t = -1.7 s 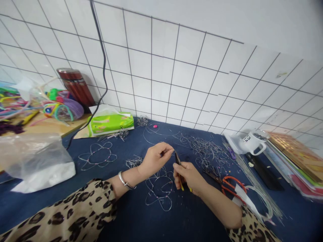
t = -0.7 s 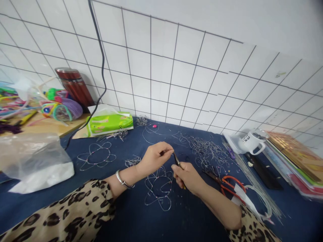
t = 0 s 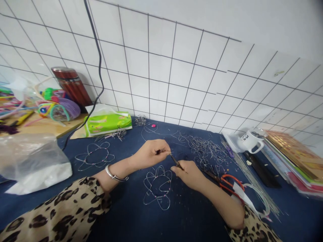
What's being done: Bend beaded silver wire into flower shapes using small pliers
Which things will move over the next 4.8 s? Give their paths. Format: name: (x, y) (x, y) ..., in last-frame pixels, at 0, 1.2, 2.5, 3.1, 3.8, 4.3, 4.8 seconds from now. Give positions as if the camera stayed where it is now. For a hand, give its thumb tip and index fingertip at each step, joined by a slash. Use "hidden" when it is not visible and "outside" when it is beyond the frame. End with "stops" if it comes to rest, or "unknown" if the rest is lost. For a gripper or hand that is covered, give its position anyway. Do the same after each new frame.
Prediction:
right hand: (172, 167)/(179, 175) (170, 169)/(171, 180) stops

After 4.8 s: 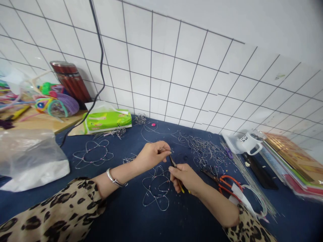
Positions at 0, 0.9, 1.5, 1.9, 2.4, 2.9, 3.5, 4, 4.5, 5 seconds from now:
small yellow-handled pliers: (176, 169) (175, 169) (175, 169) (175, 169) (175, 168) (173, 169) (174, 167) (177, 164) (182, 161) (175, 164)
short piece of silver wire: (171, 152) (169, 151) (170, 152) (170, 152) (170, 152) (167, 154) (170, 153) (168, 145) (165, 141) (170, 149)
left hand: (170, 152)/(170, 152) (167, 150)/(167, 150) (169, 152)/(169, 152) (169, 152)/(169, 153) (168, 152)/(168, 153) (166, 153)/(167, 154) (168, 151)/(168, 153) (166, 145)/(166, 145) (164, 141)/(163, 142) (168, 147)/(167, 147)
right hand: (170, 168)/(172, 178) (169, 169)/(171, 180) (169, 168)/(171, 179) (169, 168)/(172, 179) (170, 167)/(172, 178) (168, 170)/(171, 180) (169, 169)/(172, 179) (173, 163)/(168, 171) (175, 163)/(174, 157) (174, 165)/(173, 174)

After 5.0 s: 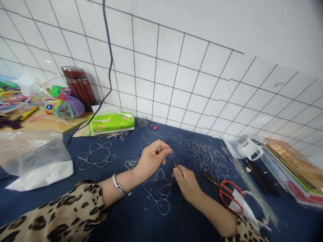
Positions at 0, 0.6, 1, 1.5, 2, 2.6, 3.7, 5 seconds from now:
short piece of silver wire: (172, 153) (173, 153) (173, 154) (174, 154) (173, 156) (170, 160) (170, 155) (171, 155)
left hand: (170, 150)/(169, 151) (172, 152)/(170, 152) (173, 153)/(171, 152) (173, 154)/(175, 155) (168, 155)/(171, 157) (166, 158)/(169, 160) (167, 155)/(165, 160) (171, 153)/(170, 158)
right hand: (175, 169)/(174, 178) (176, 168)/(175, 177) (177, 167)/(176, 177) (178, 166)/(178, 175) (176, 167)/(179, 175) (177, 169)/(184, 172) (179, 164)/(180, 176) (178, 165)/(181, 177)

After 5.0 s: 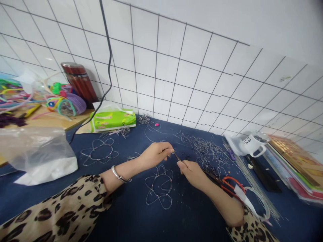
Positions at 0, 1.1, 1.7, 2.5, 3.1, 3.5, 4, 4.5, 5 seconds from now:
small yellow-handled pliers: (181, 161) (177, 167) (179, 163) (183, 157) (183, 157) (183, 156) (183, 157) (183, 158) (182, 155)
left hand: (173, 150)/(172, 155) (171, 148)/(170, 152) (170, 152)/(167, 157) (173, 148)/(171, 156) (171, 148)/(170, 155) (170, 148)/(169, 156) (171, 149)/(169, 157) (171, 149)/(170, 157) (169, 144)/(167, 149)
right hand: (180, 161)/(182, 173) (176, 168)/(181, 177) (177, 167)/(187, 165) (183, 160)/(191, 161) (183, 161)/(191, 160) (183, 160)/(192, 160) (182, 162)/(191, 161) (181, 161)/(189, 163) (181, 158)/(190, 159)

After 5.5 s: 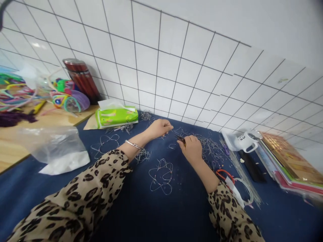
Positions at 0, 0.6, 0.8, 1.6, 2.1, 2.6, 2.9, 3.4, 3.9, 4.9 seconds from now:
short piece of silver wire: (172, 130) (174, 137) (174, 138) (175, 139) (175, 139) (176, 137) (176, 137) (178, 136) (178, 136) (177, 139)
left hand: (173, 128)/(170, 131) (176, 134)/(173, 138) (176, 135)/(173, 138) (176, 136)/(174, 140) (177, 135)/(174, 140) (177, 134)/(176, 138) (176, 133)/(176, 137) (178, 132)/(177, 134) (177, 133)/(177, 133) (178, 134)/(177, 136)
right hand: (180, 142)/(186, 142) (180, 145)/(186, 146) (180, 145)/(186, 146) (181, 145)/(187, 147) (181, 145)/(187, 147) (181, 145)/(186, 148) (180, 145)/(184, 148) (181, 144)/(184, 149) (181, 144)/(184, 149) (181, 147)/(186, 147)

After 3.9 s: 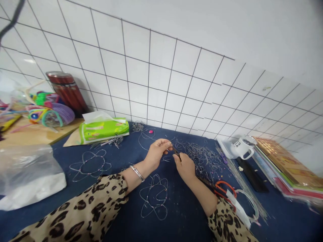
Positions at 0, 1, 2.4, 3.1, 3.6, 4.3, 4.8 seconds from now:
short piece of silver wire: (172, 147) (171, 150) (171, 152) (169, 147) (169, 148) (168, 151) (168, 152)
left hand: (171, 143)/(170, 143) (172, 145)/(171, 147) (172, 148)/(171, 150) (170, 143)/(169, 145) (171, 142)/(169, 145) (172, 145)/(169, 148) (172, 146)/(170, 148)

